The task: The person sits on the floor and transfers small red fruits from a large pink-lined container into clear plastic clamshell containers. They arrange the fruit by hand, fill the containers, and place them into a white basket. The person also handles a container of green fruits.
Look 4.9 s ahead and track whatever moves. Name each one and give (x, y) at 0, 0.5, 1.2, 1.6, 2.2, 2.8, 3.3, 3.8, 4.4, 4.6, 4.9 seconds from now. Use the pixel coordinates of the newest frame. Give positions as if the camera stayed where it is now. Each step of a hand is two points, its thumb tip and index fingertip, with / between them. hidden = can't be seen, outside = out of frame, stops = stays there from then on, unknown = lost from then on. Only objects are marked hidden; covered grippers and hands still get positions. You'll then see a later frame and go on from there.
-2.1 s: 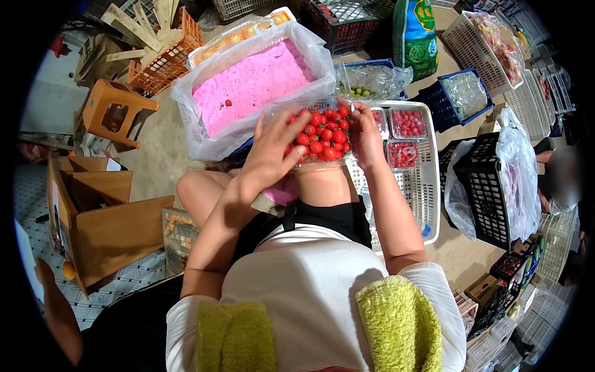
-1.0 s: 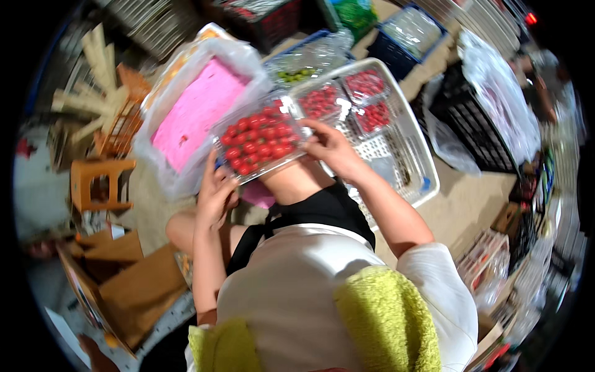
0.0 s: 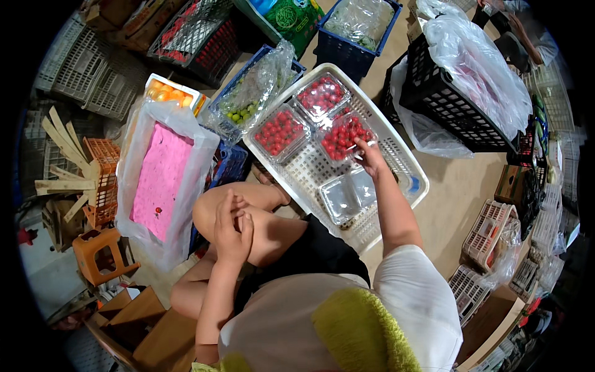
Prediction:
clear clamshell of cherry tomatoes: (345, 136) (353, 123) (348, 124) stops
pink-lined container with white wrapping: (162, 181) (162, 181) (162, 181) (162, 181) (173, 181) (86, 190) (108, 188) (106, 270) (116, 290) (102, 267) (94, 214)
single cherry tomato: (157, 210) (157, 210) (158, 210) (129, 228) hidden hidden hidden hidden hidden hidden hidden
left hand: (246, 213)/(230, 189) (261, 213)/(258, 195) (160, 218)/(156, 211) (136, 230)/(131, 229) (160, 259)/(162, 255) (84, 251)/(88, 243) (119, 270)/(124, 262) (146, 301)/(147, 291) (163, 318)/(162, 307) (154, 306)/(156, 297) (136, 268)/(140, 259)
right hand: (354, 140)/(363, 131) (362, 119)/(359, 123) (219, 118)/(217, 108) (217, 115)/(217, 102) (221, 109)/(227, 102) (91, 59)/(106, 47) (191, 77)/(197, 60) (301, 139)/(301, 129) (284, 134)/(281, 122) (277, 133)/(274, 120) (291, 133)/(287, 118)

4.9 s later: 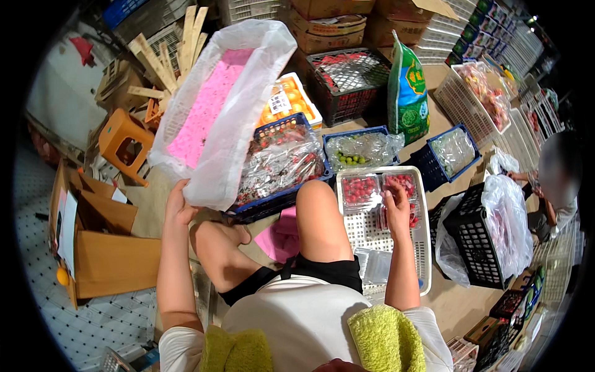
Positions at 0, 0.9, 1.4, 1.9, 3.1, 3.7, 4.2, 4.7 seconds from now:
pink-lined container with white wrapping: (216, 110) (346, 69) stops
white perforated basket: (383, 232) (383, 232) (383, 232) (381, 239) (390, 269) stops
blue crate of green fruit: (360, 151) (360, 151) (360, 151) (360, 151) (360, 151) (360, 151) (358, 155) (368, 172)
clear plastic crate liner: (367, 149) (367, 149) (367, 149) (367, 149) (367, 149) (367, 149) (365, 156) (374, 189)
left hand: (187, 179)/(198, 178) (312, 79)/(296, 74) (223, 167)/(218, 147) (230, 185)/(225, 162) (210, 183)/(205, 160) (260, 183)/(264, 169) (341, 147)/(321, 144) (336, 160)/(342, 152)
right hand: (387, 193)/(389, 183) (397, 234)/(398, 232) (385, 284)/(393, 281) (393, 291)/(392, 290) (409, 323)/(412, 322) (399, 197)/(408, 190) (396, 161)/(397, 164) (401, 209)/(404, 204)

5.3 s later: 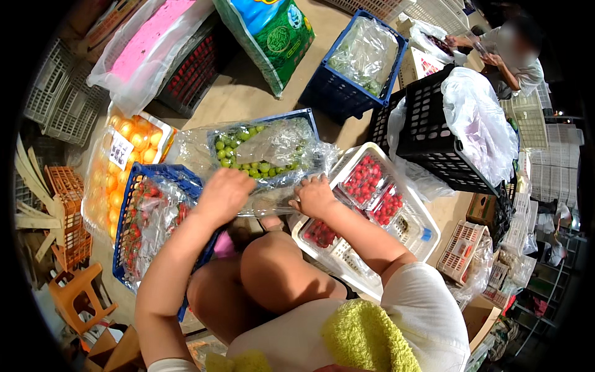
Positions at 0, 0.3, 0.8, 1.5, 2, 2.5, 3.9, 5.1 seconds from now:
clear plastic crate liner: (271, 160) (273, 162) (270, 159) (263, 149) (261, 147) (264, 154) stops
empty clear clamshell: (372, 254) (372, 254) (372, 254) (372, 254) (372, 254) (372, 254) (372, 254) (410, 270)
left hand: (237, 188)/(240, 181) (230, 214)/(228, 206) (225, 209)/(221, 194) (209, 175)/(206, 162) (209, 129)/(209, 134) (208, 167)/(206, 170) (204, 200)/(204, 190) (310, 328)/(317, 313)
right hand: (293, 201)/(300, 191) (306, 191)/(313, 187) (330, 174)/(334, 172) (325, 145)/(321, 142) (315, 97)/(303, 109) (319, 121)/(320, 118) (393, 243)/(396, 241) (423, 274)/(422, 265)

